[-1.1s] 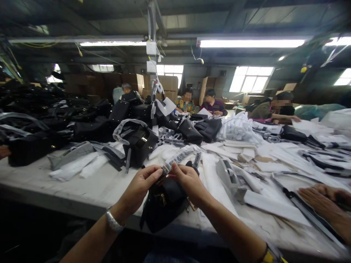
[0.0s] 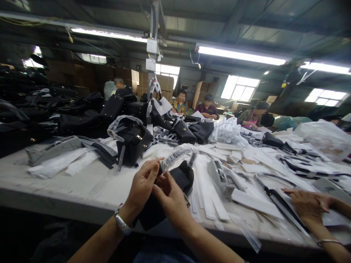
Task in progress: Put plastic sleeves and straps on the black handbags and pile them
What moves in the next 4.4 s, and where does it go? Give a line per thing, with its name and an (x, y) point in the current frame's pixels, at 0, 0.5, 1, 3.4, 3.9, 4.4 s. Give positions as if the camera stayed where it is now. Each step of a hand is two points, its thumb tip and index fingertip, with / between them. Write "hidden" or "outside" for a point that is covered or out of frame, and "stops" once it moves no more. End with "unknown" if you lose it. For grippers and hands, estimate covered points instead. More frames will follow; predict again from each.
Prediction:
black handbag with wrapped handle: (167, 191) (170, 189) (171, 191) (178, 172) stops
left hand: (159, 165)/(164, 159) (157, 173)/(157, 170) (162, 172)/(166, 169) (151, 152)/(149, 153) unknown
right hand: (153, 185)/(154, 171) (157, 179)/(163, 165) (156, 200)/(157, 179) unknown

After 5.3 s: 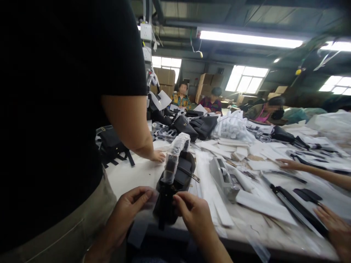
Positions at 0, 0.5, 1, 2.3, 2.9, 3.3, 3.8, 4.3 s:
black handbag with wrapped handle: (175, 181) (175, 186) (180, 181) (175, 175) (174, 173) (176, 175) (177, 175) (175, 179)
clear plastic strap sleeve: (141, 223) (131, 250) (127, 261) (156, 222) (156, 208) (157, 209) (158, 211) (148, 229)
left hand: (154, 191)/(156, 191) (140, 228)/(141, 222) (133, 248)/(134, 238) (157, 196)/(158, 191) (155, 203)/(155, 202) (155, 211)/(159, 207) (152, 221)/(161, 210) (143, 234)/(148, 222)
right hand: (175, 196)/(173, 199) (157, 225)/(156, 236) (159, 217)/(157, 219) (164, 198)/(162, 204) (161, 195)/(161, 202) (162, 196)/(161, 207) (163, 199)/(160, 212) (164, 198)/(162, 212)

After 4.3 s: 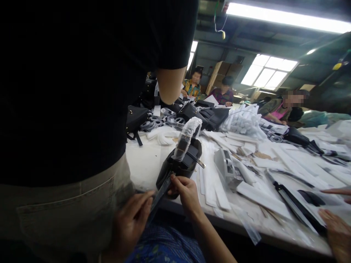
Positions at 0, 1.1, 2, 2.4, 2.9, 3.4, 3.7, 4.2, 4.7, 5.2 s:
clear plastic strap sleeve: (158, 197) hidden hidden (169, 183) (164, 188) (167, 187) (167, 188) (167, 187) stops
small piece of clear tape: hidden hidden (236, 185) (202, 187) (166, 183) (168, 187) (168, 188) (167, 187) stops
right hand: (174, 175)/(170, 187) (234, 166)/(233, 173) (240, 183)/(238, 187) (206, 187)/(202, 192) (167, 179)/(170, 192) (172, 187)/(169, 191) (168, 184)/(164, 187) (165, 191)/(162, 185) (166, 185)/(160, 183) (172, 194)/(169, 184)

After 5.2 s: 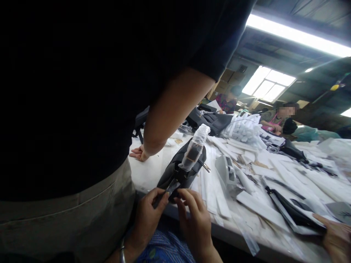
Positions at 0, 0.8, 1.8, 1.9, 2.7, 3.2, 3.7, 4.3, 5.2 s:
black handbag with wrapped handle: (184, 168) (185, 167) (192, 155) (187, 155) (189, 154) (189, 156) (190, 160) (189, 160) (190, 157)
clear plastic strap sleeve: hidden hidden hidden hidden hidden hidden (156, 130) (142, 195) (147, 207)
left hand: (168, 194)/(169, 196) (170, 193)/(169, 199) (170, 168)/(165, 158) (173, 174)/(170, 168) (156, 141)/(154, 143) (157, 137)/(156, 134) (160, 134)/(156, 128) (145, 199)/(145, 185) (160, 188)/(158, 183)
right hand: (178, 199)/(175, 189) (183, 205)/(177, 203) (210, 100)/(212, 109) (201, 110)/(204, 116) (181, 164)/(175, 170) (182, 175)/(174, 180) (181, 175)/(174, 175) (180, 172)/(178, 168) (175, 174)/(171, 171)

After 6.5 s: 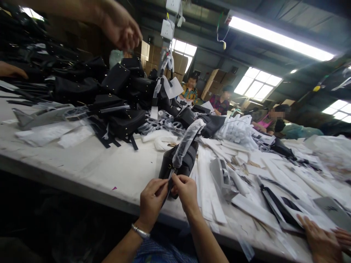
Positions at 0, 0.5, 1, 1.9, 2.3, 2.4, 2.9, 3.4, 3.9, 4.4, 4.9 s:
black handbag with wrapped handle: (179, 161) (178, 164) (178, 164) (176, 168) stops
clear plastic strap sleeve: (167, 188) (168, 188) (161, 192) (171, 183) (170, 182) (171, 183) (170, 185) stops
small piece of clear tape: hidden hidden hidden hidden (235, 192) (234, 199) (179, 189) (170, 187) (170, 188) (171, 189) hidden
left hand: (167, 185)/(169, 181) (166, 192)/(173, 187) (155, 195)/(158, 192) (174, 190)/(168, 187) (173, 191)/(167, 187) (173, 191)/(167, 188) (173, 190)/(170, 188) (170, 191)/(170, 192) (172, 190)/(170, 199) (171, 191)/(170, 200) (171, 190)/(171, 197)
right hand: (173, 173)/(171, 184) (171, 176)/(169, 188) (174, 175)/(171, 189) (233, 178)/(230, 183) (243, 188)/(238, 190) (237, 196)/(235, 199) (184, 187)/(180, 194) (171, 185)/(171, 194) (171, 186)/(167, 187) (170, 192)/(166, 186) (169, 182)/(163, 184)

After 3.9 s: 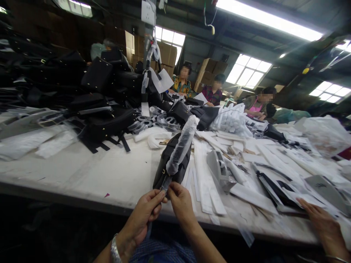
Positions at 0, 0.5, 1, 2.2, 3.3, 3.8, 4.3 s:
black handbag with wrapped handle: (173, 162) (172, 165) (173, 165) (173, 138) (200, 103) stops
black handbag with gold studs: (109, 126) (109, 126) (109, 126) (109, 126) (112, 122) (124, 109) (156, 126)
clear plastic strap sleeve: (164, 188) (166, 190) (165, 189) (174, 157) hidden hidden hidden
left hand: (167, 191)/(166, 200) (166, 192)/(166, 201) (166, 192)/(168, 198) (179, 139)/(172, 139) (96, 113)/(92, 113) (113, 100)/(113, 103) (143, 125)/(145, 119)
right hand: (167, 187)/(162, 188) (166, 194)/(161, 188) (163, 183)/(157, 185) unknown

